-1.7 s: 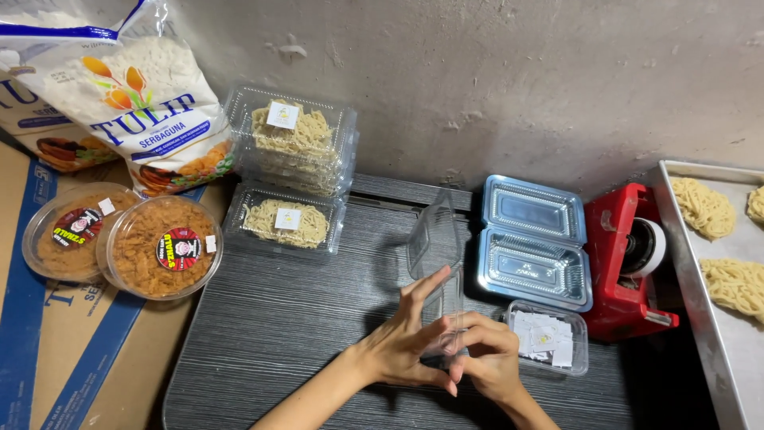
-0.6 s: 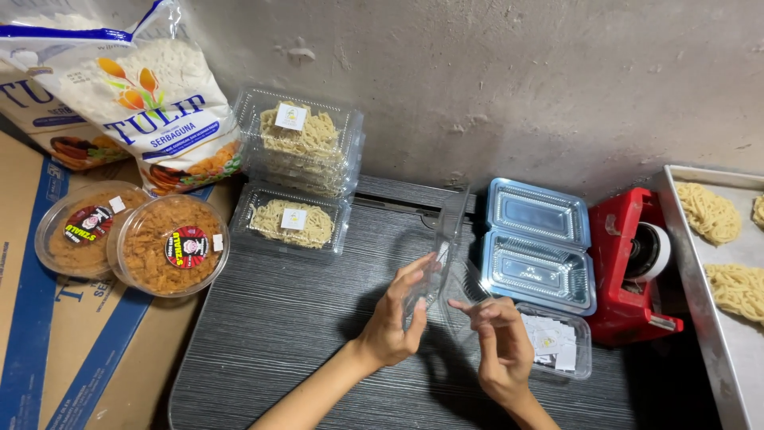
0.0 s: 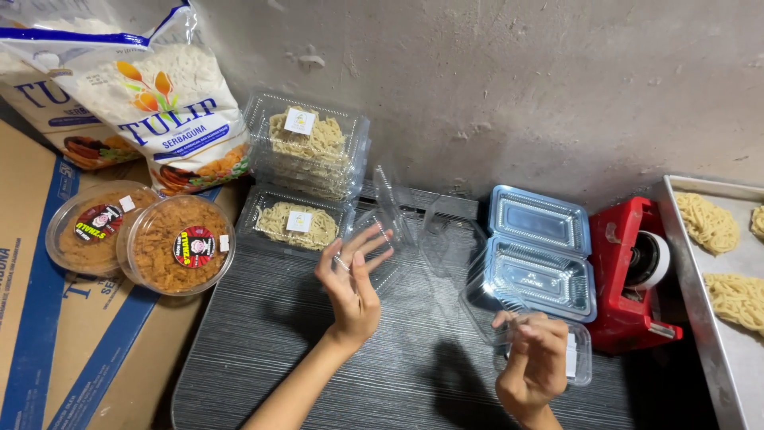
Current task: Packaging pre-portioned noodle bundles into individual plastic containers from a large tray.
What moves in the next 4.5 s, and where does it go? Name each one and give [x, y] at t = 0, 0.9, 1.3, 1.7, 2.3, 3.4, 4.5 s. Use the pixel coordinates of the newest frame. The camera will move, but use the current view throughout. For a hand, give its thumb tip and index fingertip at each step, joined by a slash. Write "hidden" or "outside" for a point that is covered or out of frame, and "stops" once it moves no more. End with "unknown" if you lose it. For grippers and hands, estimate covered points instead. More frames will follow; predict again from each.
clear plastic clamshell container: [466, 272] [418, 319] stops
clear plastic clamshell container: [376, 235] [412, 218] [561, 218] [544, 241] [544, 247] [535, 251] [535, 251]
left hand: [359, 259]/[343, 238] [393, 230]/[378, 195] [584, 194]/[588, 174] [596, 180]/[628, 177] [550, 312]/[555, 287] [457, 311]/[453, 310] outside
right hand: [519, 335]/[519, 331] [490, 361]/[489, 342] [578, 336]/[578, 323] [518, 319]/[538, 286] [515, 317]/[541, 291] [541, 320]/[544, 312] outside

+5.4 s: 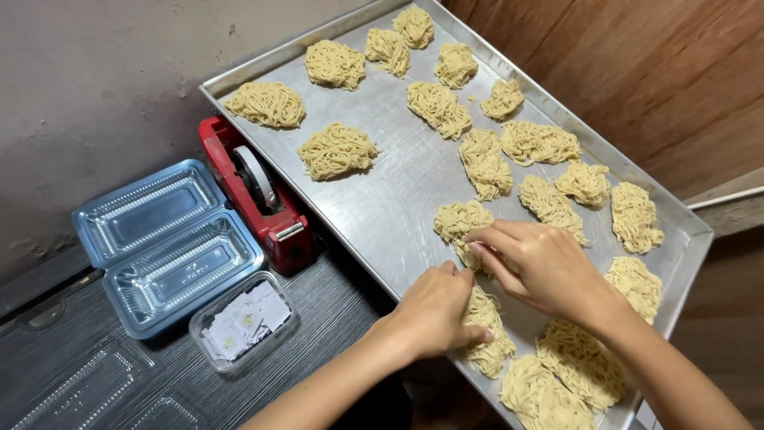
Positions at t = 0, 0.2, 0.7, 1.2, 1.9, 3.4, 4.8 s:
yellow noodle bundle: [483, 332] [484, 334] [485, 335] [486, 294] [193, 428] outside outside
left hand: [493, 342]/[465, 305] [492, 347]/[476, 303] [473, 350]/[475, 296] [492, 305]/[484, 273] [158, 422]/[216, 389] outside outside
right hand: [473, 253]/[470, 245] [476, 288]/[468, 288] [468, 363]/[465, 303] [494, 318]/[482, 276] outside/[170, 404] [91, 414]/[94, 410] outside/[74, 426]

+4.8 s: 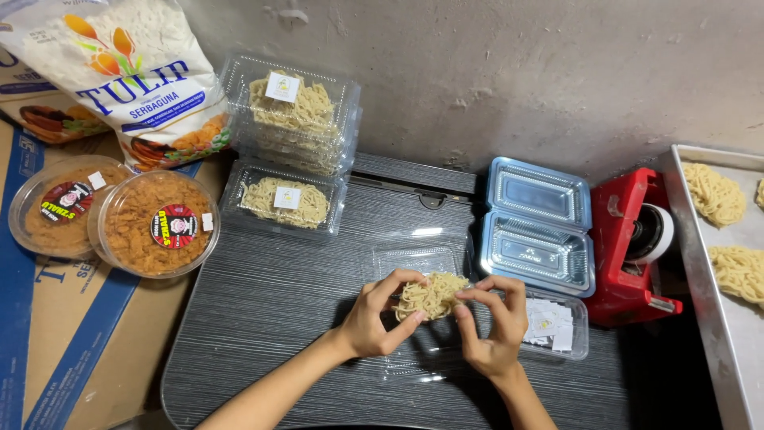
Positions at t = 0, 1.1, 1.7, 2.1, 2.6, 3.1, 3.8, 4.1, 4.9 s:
yellow noodle bundle: [430, 296] [433, 290] [437, 284] [434, 287] [428, 292] [426, 312] [426, 315] [425, 315] [434, 314]
left hand: [421, 315]/[423, 287] [413, 319]/[424, 277] [427, 317]/[424, 278] [420, 315]/[421, 280] [421, 306]/[421, 274] [425, 306]/[440, 284] [437, 342]/[437, 288] [441, 344]/[436, 291] [438, 346]/[445, 293]
right hand: [461, 301]/[462, 293] [426, 312]/[432, 299] [451, 300]/[449, 299] [467, 295]/[464, 294] [459, 290]/[468, 290] [443, 321]/[440, 308] [435, 312]/[434, 287] [439, 308]/[440, 302] [445, 306]/[439, 281]

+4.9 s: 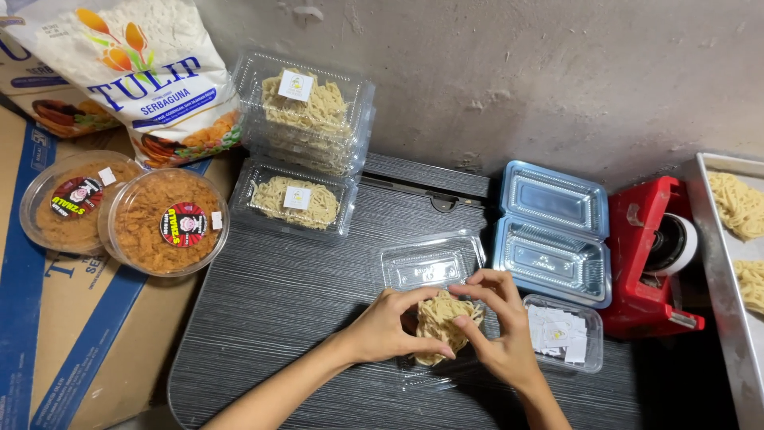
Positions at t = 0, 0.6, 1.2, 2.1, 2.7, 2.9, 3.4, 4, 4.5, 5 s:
yellow noodle bundle: [445, 324] [447, 328] [457, 305] [451, 301] [457, 308] [456, 306] [456, 305] [452, 295] [441, 299] [436, 304]
left hand: [449, 358]/[456, 302] [440, 316]/[462, 294] [444, 326]/[459, 278] [443, 325]/[452, 276] [441, 322]/[460, 285] [440, 318]/[457, 282] [440, 323]/[453, 270] [431, 324]/[444, 268] [438, 325]/[441, 277] [436, 329]/[444, 281]
right hand: [457, 316]/[451, 289] [485, 303]/[472, 294] [458, 308]/[462, 300] [505, 310]/[492, 298] [465, 316]/[464, 314] [474, 319]/[470, 317] [456, 310]/[470, 294] [501, 299]/[496, 272] [463, 317]/[480, 285] [478, 311]/[475, 309]

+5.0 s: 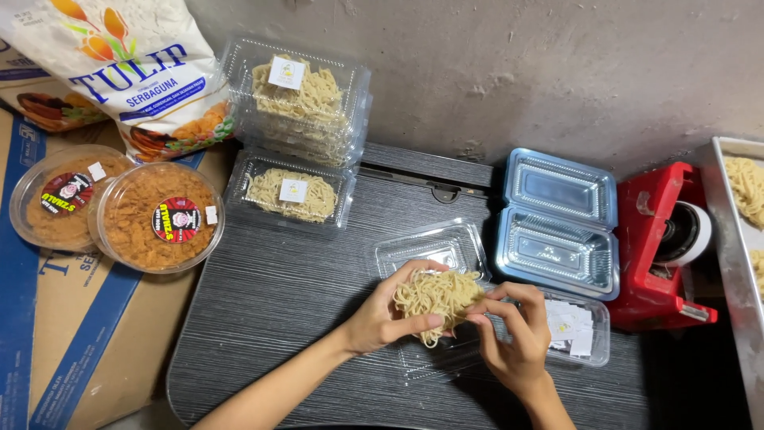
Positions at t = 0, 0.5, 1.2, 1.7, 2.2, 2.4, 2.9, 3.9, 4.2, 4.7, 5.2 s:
left hand: [437, 327]/[445, 277] [441, 334]/[452, 273] [436, 337]/[452, 275] [442, 334]/[455, 282] [447, 339]/[463, 279] [449, 341]/[465, 281] [445, 328]/[461, 283] [445, 329]/[452, 301] [452, 351]/[460, 281] [451, 345]/[457, 280] [451, 357]/[461, 288]
right hand: [480, 308]/[477, 306] [452, 315]/[466, 293] [483, 303]/[481, 297] [465, 307]/[481, 291] [472, 299]/[482, 296] [470, 305]/[478, 304] [459, 309]/[466, 290] [475, 306]/[485, 294] [456, 315]/[462, 306] [461, 317]/[473, 311] [455, 312]/[458, 305]

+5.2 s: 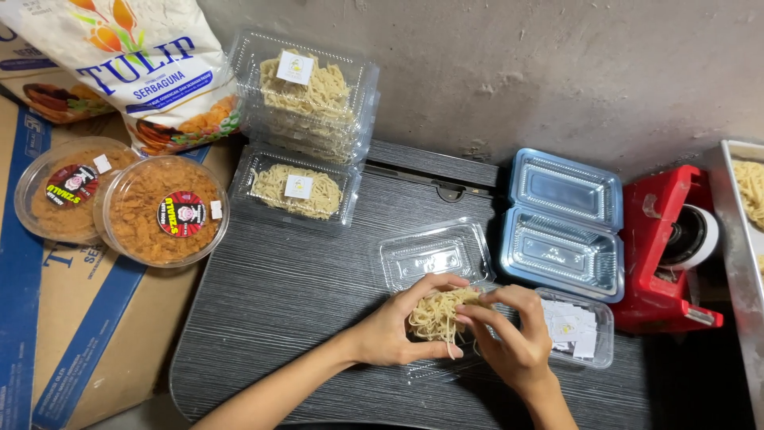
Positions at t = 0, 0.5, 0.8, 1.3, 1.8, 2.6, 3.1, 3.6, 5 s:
yellow noodle bundle: [444, 314] [444, 308] [446, 308] [448, 322] [445, 306] [448, 314] [444, 305] [450, 296] [448, 305]
left hand: [458, 357]/[468, 288] [452, 344]/[461, 280] [440, 335]/[462, 281] [437, 340]/[468, 294] [436, 338]/[466, 285] [450, 355]/[476, 287] [431, 326]/[460, 271] [433, 330]/[453, 255] [432, 325]/[453, 261]
right hand: [461, 313]/[464, 306] [461, 327]/[465, 320] [493, 306]/[490, 287] [488, 301]/[484, 305] [475, 305]/[481, 293] [473, 304]/[484, 300] [479, 306]/[489, 300] [468, 307]/[473, 302] [473, 306]/[469, 300]

